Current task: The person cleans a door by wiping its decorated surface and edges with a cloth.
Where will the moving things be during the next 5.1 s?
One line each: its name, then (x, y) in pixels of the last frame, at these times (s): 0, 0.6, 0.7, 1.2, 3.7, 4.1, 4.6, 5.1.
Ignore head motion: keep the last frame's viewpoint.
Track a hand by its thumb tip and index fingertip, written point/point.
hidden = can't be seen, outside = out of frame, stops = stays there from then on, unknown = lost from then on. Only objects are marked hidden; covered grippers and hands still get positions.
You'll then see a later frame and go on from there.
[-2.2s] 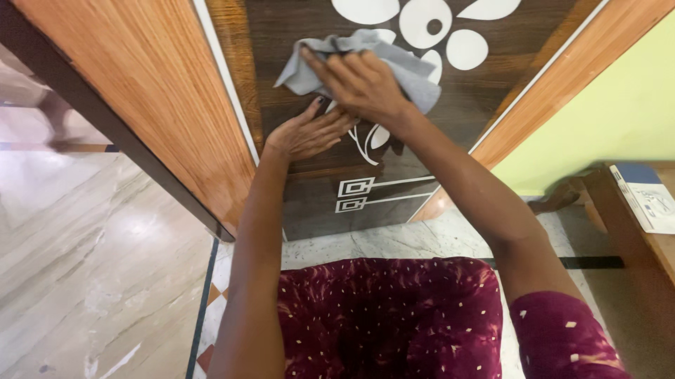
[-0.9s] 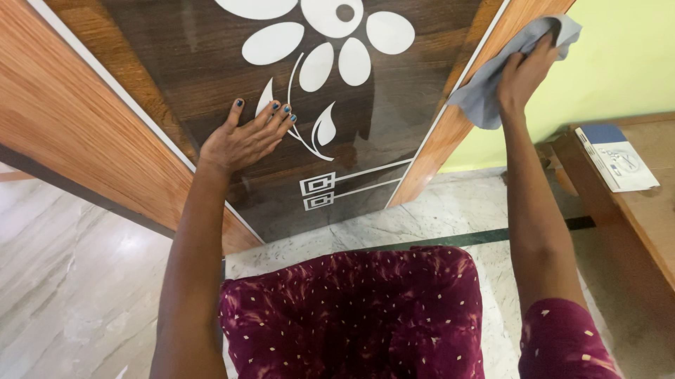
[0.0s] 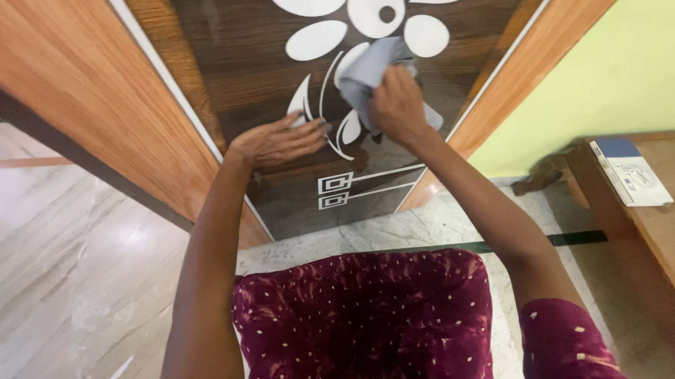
grey cleaning cloth: (380, 82) (236, 97) (233, 100) (292, 108) (199, 39) (206, 99) (290, 144) (351, 115)
left hand: (295, 153)/(324, 141) (287, 149)/(314, 140) (287, 148)/(313, 139) (290, 152)/(314, 142) (207, 1)/(190, 12) (220, 94)/(191, 65) (327, 144)/(308, 133) (376, 124)/(373, 93)
right hand: (373, 96)/(375, 83) (216, 122)/(194, 97) (216, 123)/(185, 98) (294, 111)/(269, 93) (388, 141)/(428, 102) (388, 139)/(429, 101) (389, 137)/(431, 101) (386, 137)/(418, 107)

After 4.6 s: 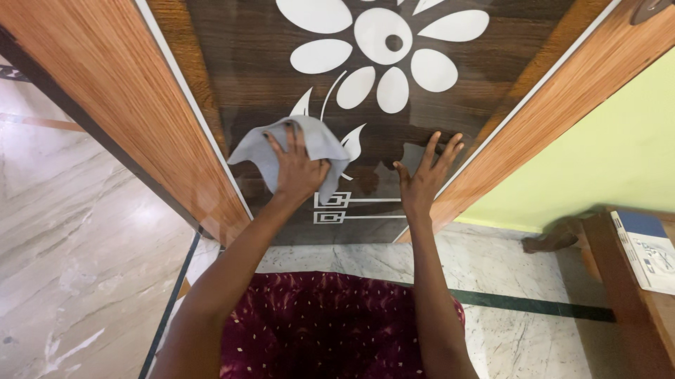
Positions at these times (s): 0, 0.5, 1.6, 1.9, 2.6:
grey cleaning cloth: (292, 153) (356, 134) hidden hidden (221, 142)
left hand: (329, 158)/(313, 145) (380, 146)/(381, 115) unknown
right hand: (393, 162)/(439, 133) (389, 161)/(422, 136) (386, 164)/(395, 136) stops

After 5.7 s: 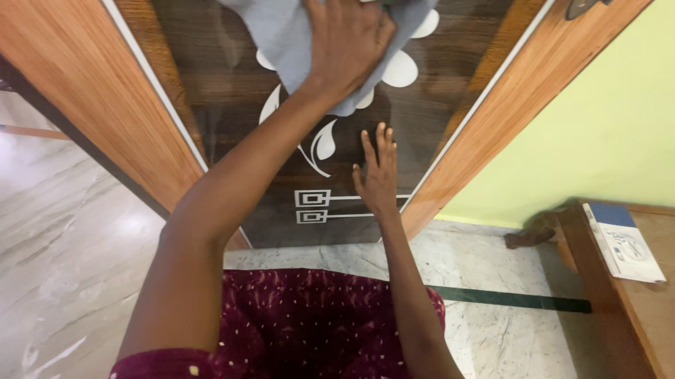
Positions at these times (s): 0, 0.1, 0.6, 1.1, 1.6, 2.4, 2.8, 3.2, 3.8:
grey cleaning cloth: hidden (363, 42) (470, 56) (462, 59) (364, 49) (205, 115) (301, 156) (348, 168) (396, 141)
right hand: (357, 164)/(366, 130) (358, 165)/(366, 131) (362, 168)/(366, 141) (364, 168)/(363, 138) (364, 163)/(359, 144) (357, 162)/(352, 147) (328, 190)/(324, 183) (373, 165)/(374, 151) (412, 147)/(422, 132)

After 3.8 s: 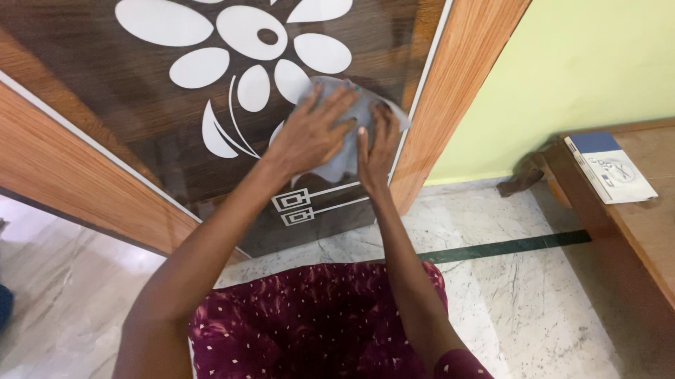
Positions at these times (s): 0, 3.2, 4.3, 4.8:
grey cleaning cloth: (346, 126) (480, 27) (285, 43) (416, 45)
left hand: (341, 136)/(346, 120) (264, 67)/(278, 34) (289, 71)/(277, 31) (260, 66)/(272, 34)
right hand: (364, 129)/(372, 111) outside (284, 25)/outside (433, 13)/outside

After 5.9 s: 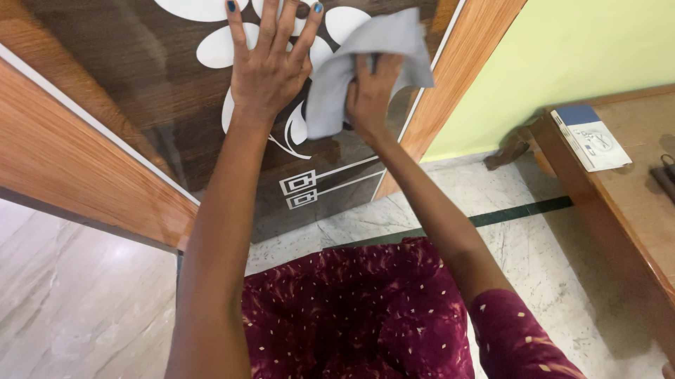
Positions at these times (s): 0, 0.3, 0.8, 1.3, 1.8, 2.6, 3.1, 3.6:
grey cleaning cloth: (367, 68) (363, 104) (448, 91) (411, 123) (355, 113) (418, 85) (412, 129) (356, 120)
right hand: (359, 80)/(361, 48) (360, 109)/(348, 91) (443, 91)/(465, 68) (406, 119)/(427, 108) (336, 122)/(353, 95) (418, 90)/(438, 62) (426, 120)/(432, 118) (338, 133)/(353, 107)

